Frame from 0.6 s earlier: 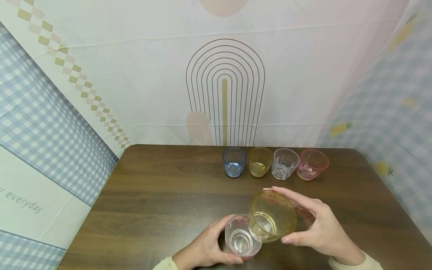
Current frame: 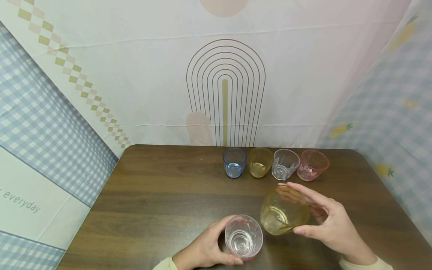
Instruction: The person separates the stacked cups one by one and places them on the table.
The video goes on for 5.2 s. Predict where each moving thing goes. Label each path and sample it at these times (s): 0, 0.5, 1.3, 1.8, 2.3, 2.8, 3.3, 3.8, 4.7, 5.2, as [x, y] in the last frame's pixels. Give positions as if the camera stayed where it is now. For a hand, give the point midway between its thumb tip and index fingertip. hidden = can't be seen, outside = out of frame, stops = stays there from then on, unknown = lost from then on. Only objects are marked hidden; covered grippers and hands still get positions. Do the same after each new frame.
yellow translucent cup: [284, 210] [291, 205] [302, 199] [311, 194] [317, 192] [321, 193] stops
right hand: [292, 206] [299, 203] [310, 194] [318, 189] [324, 187] [327, 186] [330, 186] [333, 187] [342, 186] [335, 189]

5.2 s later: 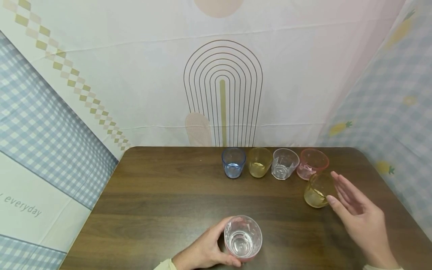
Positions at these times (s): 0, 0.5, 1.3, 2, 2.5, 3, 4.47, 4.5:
right hand: [335, 188] [323, 190] [296, 197] [269, 210] [259, 219] [251, 228] [248, 235] [248, 235]

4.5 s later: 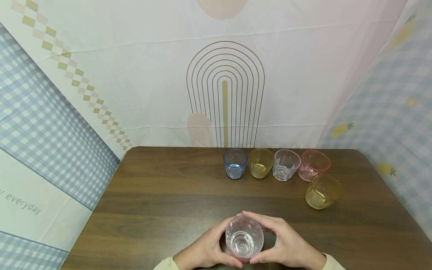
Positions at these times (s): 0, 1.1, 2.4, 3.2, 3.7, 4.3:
clear cup: [244, 238] [244, 238] [255, 220] [266, 213] [275, 206] [282, 199]
right hand: [249, 235] [248, 235] [261, 218] [272, 210] [282, 202] [289, 195]

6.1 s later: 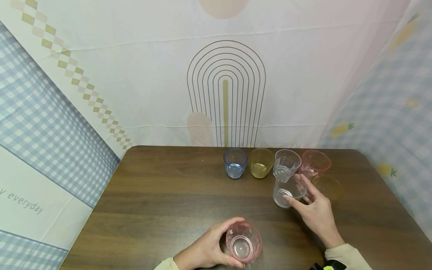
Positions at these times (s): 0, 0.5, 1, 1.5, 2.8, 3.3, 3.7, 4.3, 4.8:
pink translucent cup: hidden [244, 242] [244, 241] [245, 240] [252, 202] [253, 194] [255, 190] [258, 188] [259, 188]

